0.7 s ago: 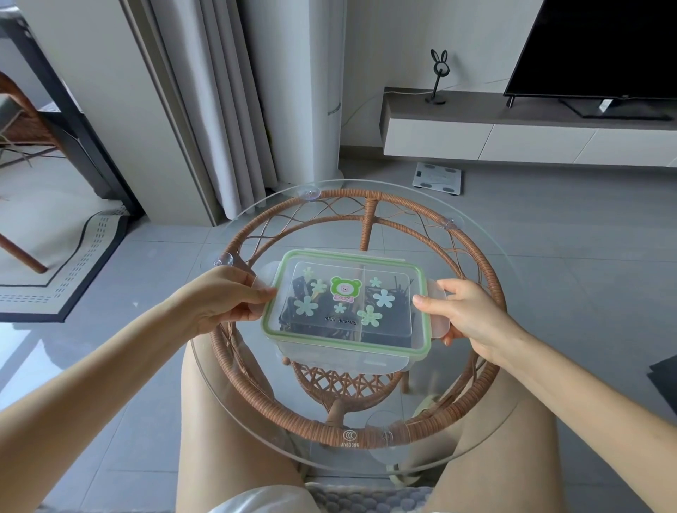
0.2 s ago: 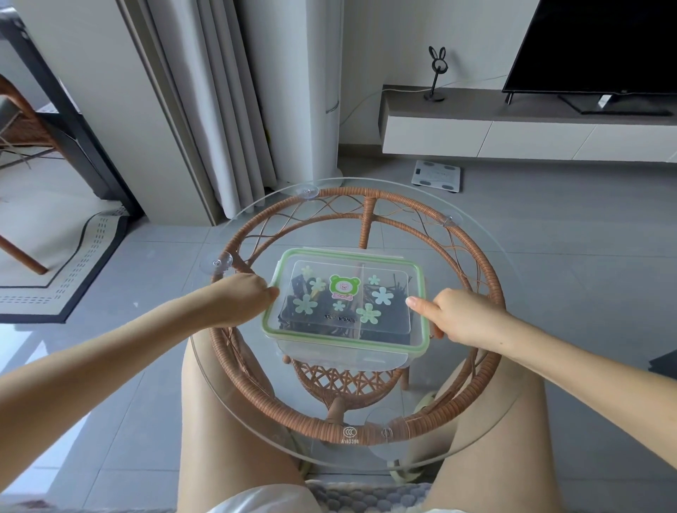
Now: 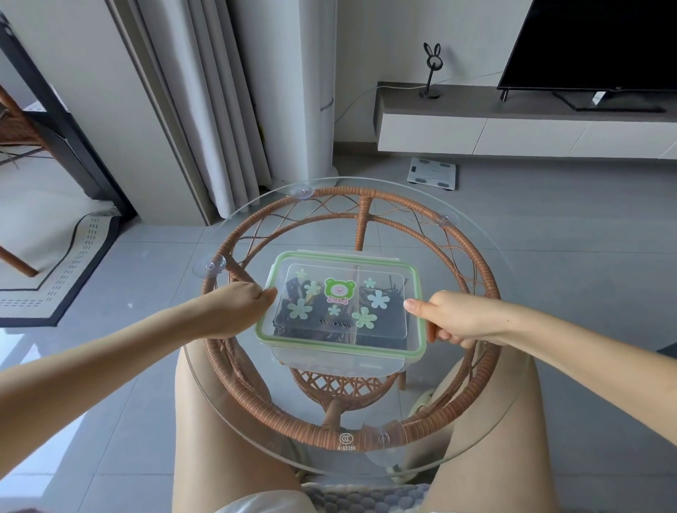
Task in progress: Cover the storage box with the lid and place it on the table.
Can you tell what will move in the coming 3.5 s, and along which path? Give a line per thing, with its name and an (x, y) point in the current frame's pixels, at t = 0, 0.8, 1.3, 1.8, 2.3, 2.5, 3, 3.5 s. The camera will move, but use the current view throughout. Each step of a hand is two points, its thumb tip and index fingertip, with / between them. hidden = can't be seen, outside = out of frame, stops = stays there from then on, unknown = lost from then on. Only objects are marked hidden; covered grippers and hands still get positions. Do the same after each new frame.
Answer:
clear plastic storage box with green-rimmed lid: (341, 308) (351, 301) (347, 303) (346, 304) (257, 325) (134, 363) (163, 393) (298, 370)
left hand: (276, 282)/(256, 315) (337, 216)/(307, 210) (305, 276)/(283, 318) (302, 277)/(292, 317) (216, 374)/(197, 365) (70, 414)/(69, 421) (120, 409)/(108, 421) (256, 388)/(261, 391)
right hand: (402, 299)/(430, 334) (379, 263)/(421, 289) (383, 288)/(417, 325) (368, 313)/(399, 342) (272, 352)/(282, 363) (214, 353)/(235, 351) (359, 255)/(372, 242) (373, 259)/(383, 243)

